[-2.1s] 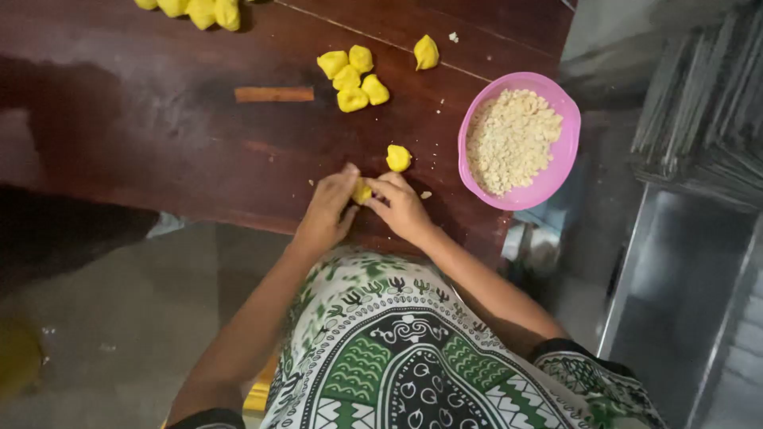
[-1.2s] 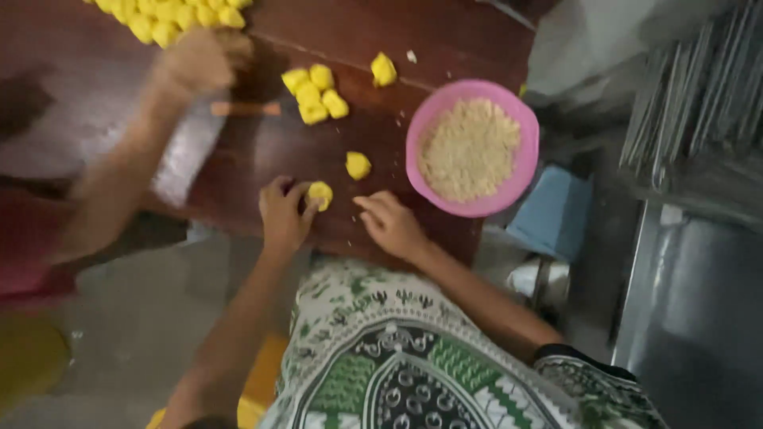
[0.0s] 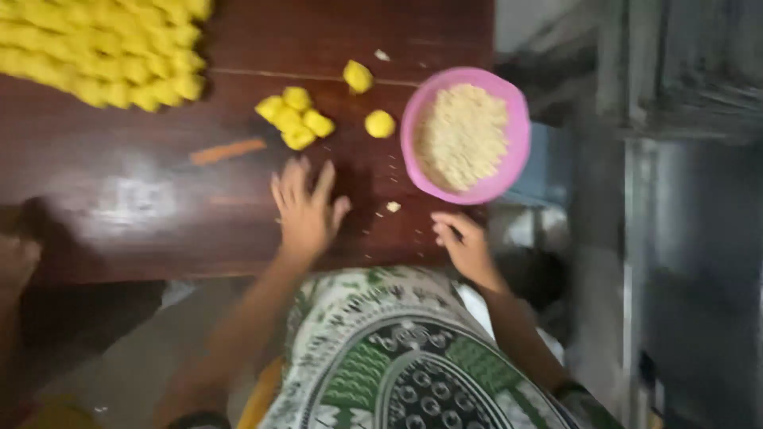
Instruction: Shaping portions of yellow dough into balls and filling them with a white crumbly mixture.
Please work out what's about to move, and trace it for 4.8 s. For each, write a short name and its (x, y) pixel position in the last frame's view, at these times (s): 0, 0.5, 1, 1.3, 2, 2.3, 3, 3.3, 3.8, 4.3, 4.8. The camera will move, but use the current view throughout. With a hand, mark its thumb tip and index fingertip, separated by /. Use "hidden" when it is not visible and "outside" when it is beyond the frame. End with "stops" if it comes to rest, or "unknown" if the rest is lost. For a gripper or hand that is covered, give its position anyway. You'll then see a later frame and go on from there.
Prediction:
yellow dough ball: (358, 196) (347, 213) (327, 203) (336, 201) (408, 155) (438, 149) (455, 149) (452, 148) (438, 143) (428, 152) (361, 198)
left hand: (349, 209)/(334, 174) (381, 165)/(371, 134) (333, 203)/(327, 184) (340, 194)/(340, 184) (418, 148)/(421, 136) (445, 140)/(451, 132) (477, 152)/(477, 131) (474, 154)/(475, 134) (463, 141)/(462, 131) (442, 160)/(441, 134) (350, 207)/(351, 198)
right hand: (443, 227)/(439, 218) (516, 190)/(518, 174) (466, 170)/(468, 173) (479, 162)/(476, 162) (483, 156)/(480, 151) (470, 146)/(466, 125) (486, 155)/(485, 138) (480, 156)/(481, 141) (476, 151)/(476, 135) (468, 173)/(473, 134) (368, 211)/(362, 189)

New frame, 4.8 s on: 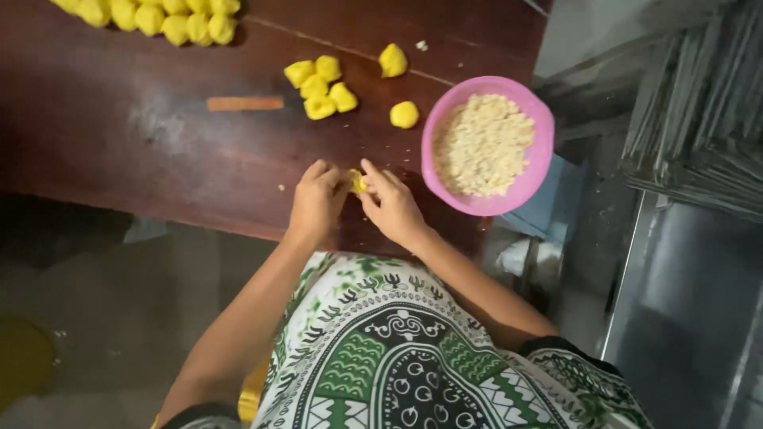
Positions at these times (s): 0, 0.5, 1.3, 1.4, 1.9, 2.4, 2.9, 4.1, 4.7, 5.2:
yellow dough ball: (358, 182) (352, 184) (360, 98) (361, 87) (367, 25) stops
yellow dough ball: (298, 73) (298, 73) (298, 73) (298, 73) (301, 83) (320, 171) (352, 192) (373, 163) (458, 133) (497, 127)
left hand: (345, 185)/(348, 175) (347, 193)/(345, 177) (352, 92)/(359, 71) (358, 51)/(361, 23) (297, 97)/(302, 75) (330, 182)/(315, 147) (361, 192)/(350, 161) (372, 162)/(371, 152) (457, 125)/(453, 105) (497, 132)/(499, 112)
right hand: (363, 192)/(360, 168) (355, 190)/(355, 178) (427, 229)/(423, 220) (441, 233)/(438, 222) (414, 205)/(408, 194) (398, 215)/(391, 204) (477, 234)/(472, 224) (479, 112)/(474, 114) (516, 139)/(514, 128) (506, 136)/(506, 125)

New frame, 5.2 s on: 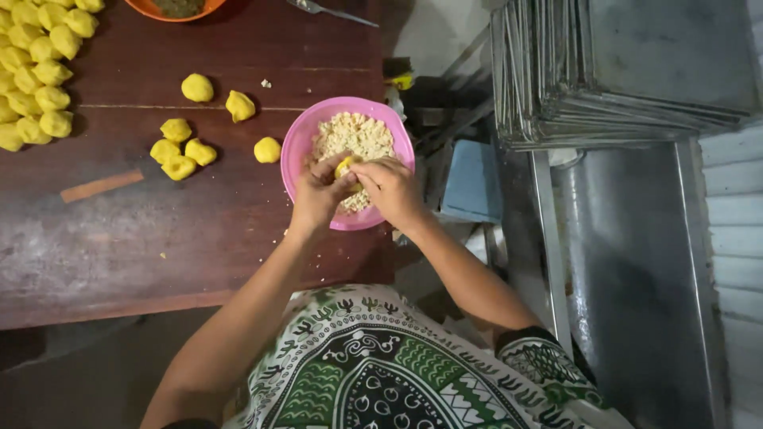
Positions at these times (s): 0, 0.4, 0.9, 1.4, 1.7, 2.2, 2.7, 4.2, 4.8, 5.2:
yellow dough ball: (347, 170) (355, 174) (394, 178) (296, 223) (237, 251) (212, 239) (210, 251) (211, 122) stops
yellow dough ball: (175, 130) (175, 130) (175, 130) (175, 130) (175, 130) (175, 130) (175, 130) hidden hidden (213, 240)
left hand: (352, 173)/(350, 153) (355, 177)/(349, 146) (390, 175)/(393, 159) (274, 240)/(268, 220) (230, 255)/(219, 222) (214, 249)/(208, 240) (204, 250)/(198, 236) (226, 231)/(222, 219) (238, 193)/(210, 155) (218, 181)/(196, 160)
right hand: (360, 175)/(355, 166) (372, 181)/(372, 153) (402, 189)/(402, 169) (288, 232)/(282, 222) (243, 254)/(234, 226) (223, 242)/(221, 238) (218, 255)/(210, 247) (317, 230)/(309, 220) (374, 231)/(368, 221) (346, 160)/(344, 137)

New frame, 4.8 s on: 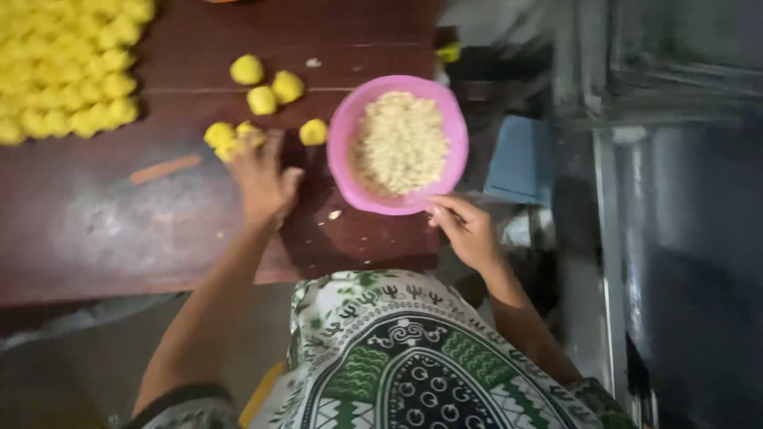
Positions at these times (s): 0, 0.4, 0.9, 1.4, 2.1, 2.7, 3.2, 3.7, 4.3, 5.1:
yellow dough ball: hidden (280, 217) (301, 214) (392, 150) (382, 148) (369, 155) (323, 199) (310, 202) (297, 204) (224, 87)
left hand: (299, 171)/(273, 133) (280, 159)/(261, 138) (293, 207)/(283, 199) (394, 135)/(398, 130) (388, 145)/(386, 128) (366, 161)/(369, 137) (289, 212)/(295, 195) (289, 218)/(283, 200) (286, 210)/(279, 196) (265, 131)/(264, 124)
right hand: (438, 210)/(431, 200) (407, 136)/(406, 111) (403, 116)/(402, 105) (426, 142)/(430, 115) (427, 136)/(427, 115) (372, 178)/(371, 142) (304, 216)/(301, 187) (299, 208)/(297, 192) (330, 228)/(322, 222) (366, 213)/(360, 204)

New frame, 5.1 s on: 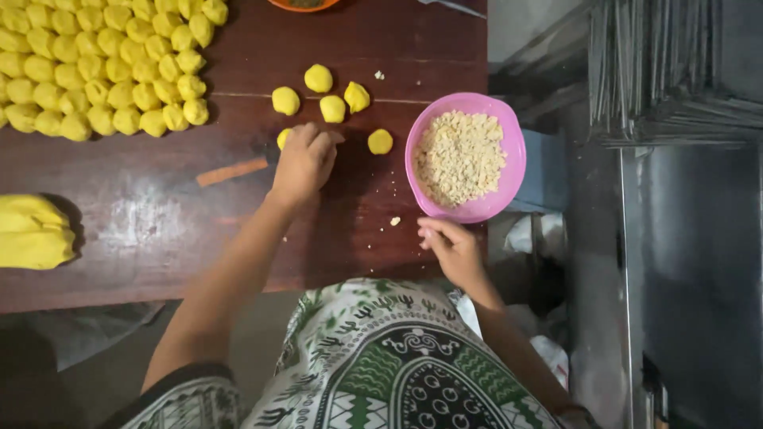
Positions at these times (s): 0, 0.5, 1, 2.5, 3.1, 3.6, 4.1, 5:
yellow dough ball: (319, 156) (311, 162) hidden (431, 162) (447, 161) (449, 169) (379, 181) (328, 214)
left hand: (334, 147)/(335, 139) (316, 156)/(303, 138) (333, 165)/(304, 141) (429, 152)/(436, 146) (457, 159)/(457, 145) (460, 165)/(462, 151) (384, 200)/(374, 165) (318, 221)/(314, 212)
right hand: (429, 231)/(422, 222) (417, 225)/(408, 218) (452, 220)/(442, 213) (470, 159)/(468, 144) (471, 166)/(471, 157) (471, 170)/(472, 157) (391, 196)/(385, 169) (328, 218)/(326, 207)

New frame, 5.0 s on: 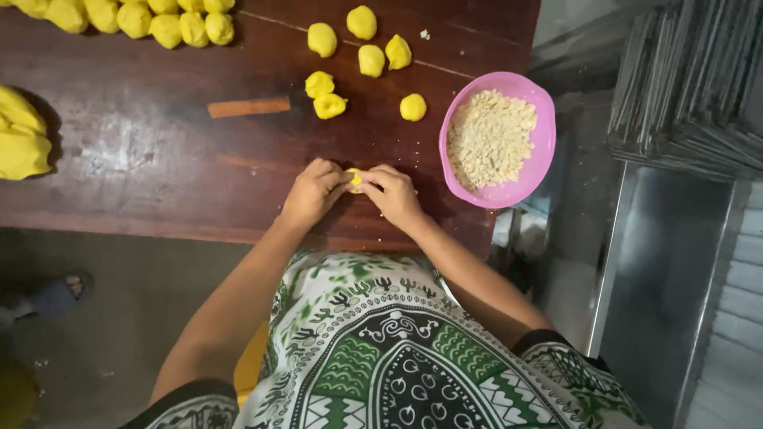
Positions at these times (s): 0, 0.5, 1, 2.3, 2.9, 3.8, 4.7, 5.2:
yellow dough ball: (354, 181) (356, 173) hidden (363, 83) stops
yellow dough ball: (318, 85) (318, 85) (318, 85) hidden hidden (451, 131) (461, 133) (446, 132)
left hand: (351, 188)/(350, 177) (350, 184)/(353, 174) (378, 123)/(384, 105) (375, 151)/(370, 110) (354, 134)/(341, 105) (461, 112)/(469, 117) (484, 134)/(487, 114) (461, 132)/(464, 115)
right hand: (360, 186)/(361, 175) (367, 181)/(368, 179) (448, 221)/(443, 212) (452, 198)/(448, 187) (455, 151)/(445, 131) (480, 134)/(485, 112) (492, 137)/(486, 122) (469, 139)/(472, 124)

